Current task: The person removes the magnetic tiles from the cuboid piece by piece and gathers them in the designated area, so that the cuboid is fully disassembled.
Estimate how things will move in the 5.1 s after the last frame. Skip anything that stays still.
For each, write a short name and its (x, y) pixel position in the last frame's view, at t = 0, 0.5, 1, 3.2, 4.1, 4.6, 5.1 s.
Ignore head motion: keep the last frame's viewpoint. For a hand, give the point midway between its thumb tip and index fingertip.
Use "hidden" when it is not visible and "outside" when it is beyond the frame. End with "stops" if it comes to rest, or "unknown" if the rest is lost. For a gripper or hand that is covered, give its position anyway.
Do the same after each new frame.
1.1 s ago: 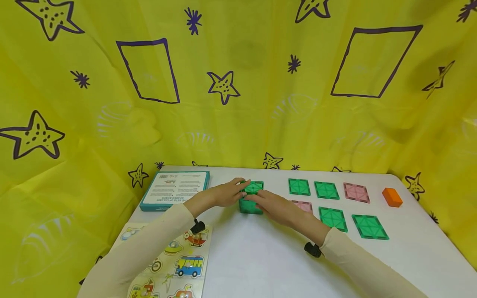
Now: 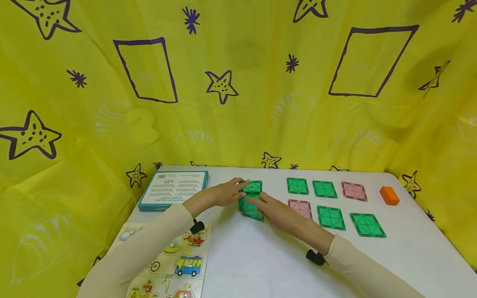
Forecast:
green square magnetic tile: (253, 209) (278, 209) (323, 214) (393, 266) stops
right hand: (255, 208) (282, 205) (330, 209) unknown

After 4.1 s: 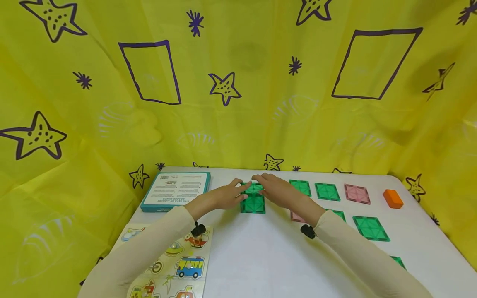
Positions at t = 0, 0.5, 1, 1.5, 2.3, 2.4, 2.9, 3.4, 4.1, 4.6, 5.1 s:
green square magnetic tile: (254, 190) (255, 189) (254, 189) (254, 187) (261, 182) (264, 182) (297, 182) (334, 222) (349, 257) (345, 261) (345, 265)
right hand: (260, 188) (260, 185) (259, 181) (259, 181) (265, 177) (268, 175) (305, 177) (343, 214) (363, 254) (361, 262) (334, 237)

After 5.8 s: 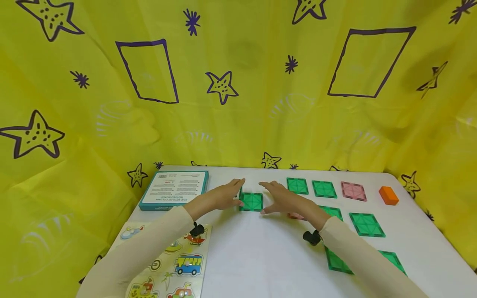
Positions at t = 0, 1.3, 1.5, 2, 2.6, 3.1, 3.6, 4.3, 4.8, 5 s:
green square magnetic tile: (251, 202) (253, 200) (258, 199) (284, 205) (301, 240) (304, 244) stops
right hand: (264, 199) (259, 201) (263, 199) (288, 205) (304, 240) (308, 255) (304, 251) (254, 203) (241, 195) (241, 196)

